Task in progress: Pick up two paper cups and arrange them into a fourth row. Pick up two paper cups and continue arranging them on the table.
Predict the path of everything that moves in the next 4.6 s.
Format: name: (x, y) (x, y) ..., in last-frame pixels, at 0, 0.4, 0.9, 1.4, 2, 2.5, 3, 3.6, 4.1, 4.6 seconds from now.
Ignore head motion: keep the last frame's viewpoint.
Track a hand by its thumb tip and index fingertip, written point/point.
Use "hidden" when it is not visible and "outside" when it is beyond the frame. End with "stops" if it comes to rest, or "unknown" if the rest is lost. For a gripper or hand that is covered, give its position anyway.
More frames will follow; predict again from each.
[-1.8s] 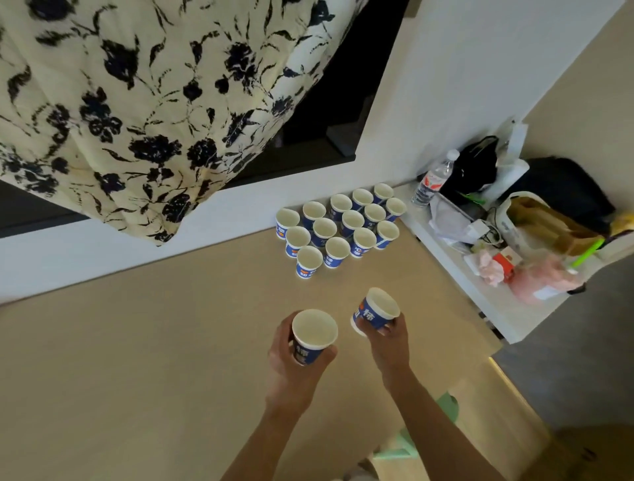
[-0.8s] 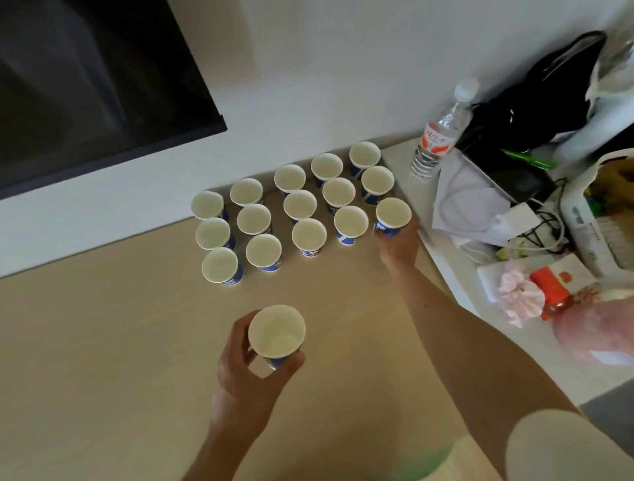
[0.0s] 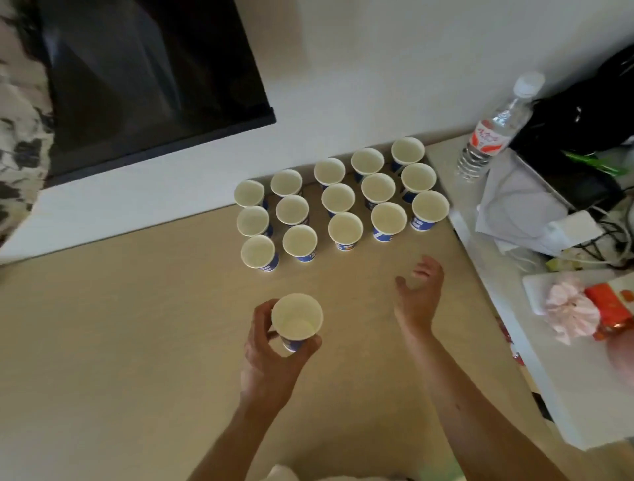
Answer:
blue and white paper cup: (296, 321) (260, 326) (268, 296) (268, 289) stops
left hand: (320, 339)/(286, 305) (277, 344)/(247, 309) (238, 384)/(195, 350) (217, 403)/(179, 374) (100, 445)/(69, 430) outside outside outside outside outside
right hand: (396, 280)/(417, 258) (256, 357)/(260, 309) (262, 316)/(271, 287) (261, 309)/(273, 281) (220, 396)/(230, 358) outside outside outside outside outside

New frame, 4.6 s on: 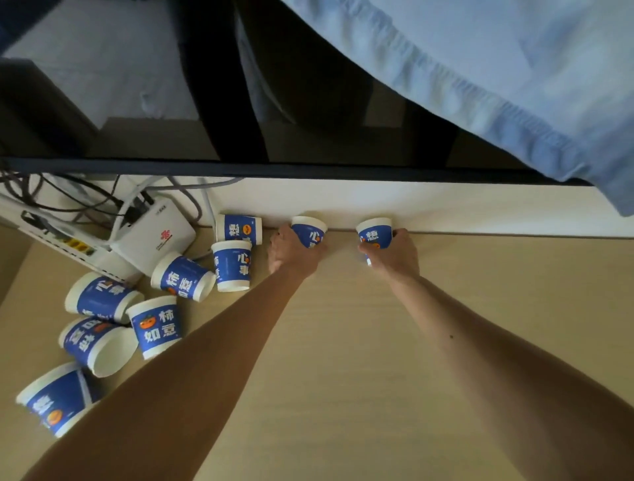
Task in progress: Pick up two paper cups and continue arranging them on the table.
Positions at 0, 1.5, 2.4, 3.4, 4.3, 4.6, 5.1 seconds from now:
blue and white paper cup: (374, 237) outside outside outside outside stops
blue and white paper cup: (308, 233) outside outside outside outside outside outside
left hand: (326, 245)/(292, 232) outside outside outside outside outside outside
right hand: (363, 244)/(382, 240) outside outside outside outside outside outside

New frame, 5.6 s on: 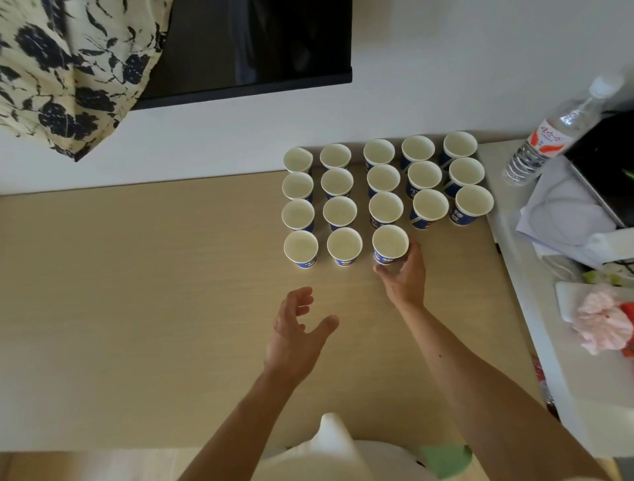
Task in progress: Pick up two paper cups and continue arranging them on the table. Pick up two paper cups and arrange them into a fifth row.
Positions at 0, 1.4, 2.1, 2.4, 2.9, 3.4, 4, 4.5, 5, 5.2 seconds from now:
blue and white paper cup: hidden outside outside outside outside outside outside outside outside (66, 404)
left hand: (335, 317)/(314, 291) outside outside outside outside outside outside outside outside (49, 446)/(41, 404)
right hand: (376, 267)/(400, 243) outside outside outside outside outside outside outside outside (87, 478)/(133, 475)

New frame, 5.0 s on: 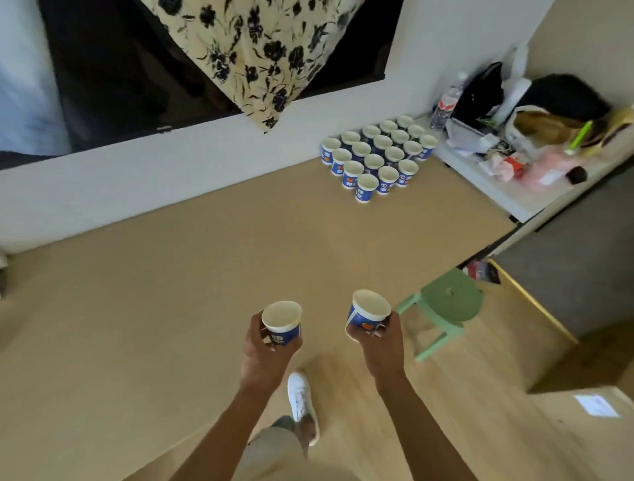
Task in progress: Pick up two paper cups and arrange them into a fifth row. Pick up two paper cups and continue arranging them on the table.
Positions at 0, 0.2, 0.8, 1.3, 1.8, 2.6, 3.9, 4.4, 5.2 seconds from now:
blue and white paper cup: (368, 313) (389, 286) (437, 210) (442, 166) (427, 162) (427, 161) (427, 161) (427, 161) hidden
blue and white paper cup: (282, 322) (319, 282) (388, 209) (428, 171) (436, 164) (465, 151) (449, 149) (448, 150) hidden
left hand: (299, 341)/(277, 316) (333, 301)/(315, 277) (398, 226)/(379, 207) (434, 188)/(415, 174) (439, 184)/(420, 168) (463, 175)/(447, 159) (438, 194)/(419, 186) (406, 196)/(387, 193) (286, 306)/(258, 310)
right hand: (348, 330)/(370, 311) (370, 300)/(392, 286) (424, 225)/(439, 214) (436, 179)/(441, 170) (418, 173)/(424, 163) (460, 181)/(454, 161) (433, 167)/(441, 159) (439, 202)/(445, 192) (302, 281)/(297, 261)

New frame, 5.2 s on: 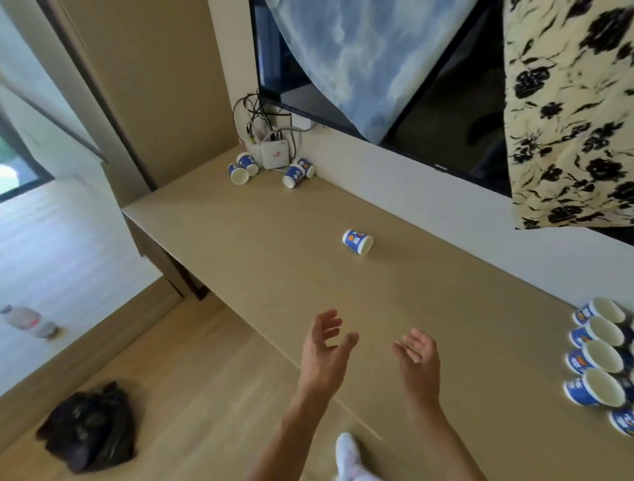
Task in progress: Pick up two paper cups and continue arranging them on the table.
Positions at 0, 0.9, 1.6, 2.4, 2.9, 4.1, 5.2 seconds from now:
blue and white paper cup: (358, 242) (353, 237) (337, 233) (303, 219) (306, 227) (417, 390) (586, 446)
blue and white paper cup: (294, 176) (294, 176) (294, 176) (293, 172) (294, 182) (376, 336) (533, 376)
left hand: (353, 332)/(339, 312) (346, 243)/(351, 228) (333, 237)/(337, 226) (295, 170)/(287, 168) (296, 182)/(285, 175) (374, 363)/(382, 320) (551, 403)/(540, 360)
right hand: (394, 346)/(410, 332) (362, 281)/(379, 279) (328, 240)/(342, 252) (298, 212)/(309, 221) (302, 222)/(312, 230) (399, 385)/(433, 401) (560, 442)/(598, 456)

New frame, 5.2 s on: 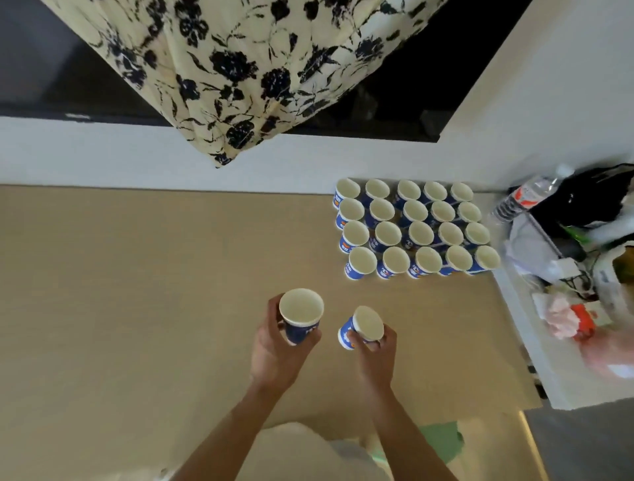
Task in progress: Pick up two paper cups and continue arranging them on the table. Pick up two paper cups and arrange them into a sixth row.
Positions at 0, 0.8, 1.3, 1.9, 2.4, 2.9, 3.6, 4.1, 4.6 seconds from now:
blue and white paper cup: (362, 328) (368, 294) (367, 292) (366, 291) (366, 291) (366, 291) (366, 291) (366, 291) hidden
blue and white paper cup: (300, 314) (350, 330) (359, 333) (428, 308) (418, 302) (401, 292) (401, 291) (401, 291) hidden
left hand: (318, 334)/(296, 301) (360, 345)/(338, 317) (368, 349)/(347, 320) (430, 330)/(413, 295) (406, 330)/(383, 302) (389, 332)/(372, 311) (351, 329)/(331, 315) (147, 425)/(114, 414) outside
right hand: (348, 336)/(372, 324) (357, 309)/(373, 291) (359, 312)/(375, 288) (423, 337)/(423, 298) (404, 319)/(419, 296) (388, 306)/(405, 287) (395, 343)/(410, 324) (222, 367)/(232, 338) outside/(5, 403)

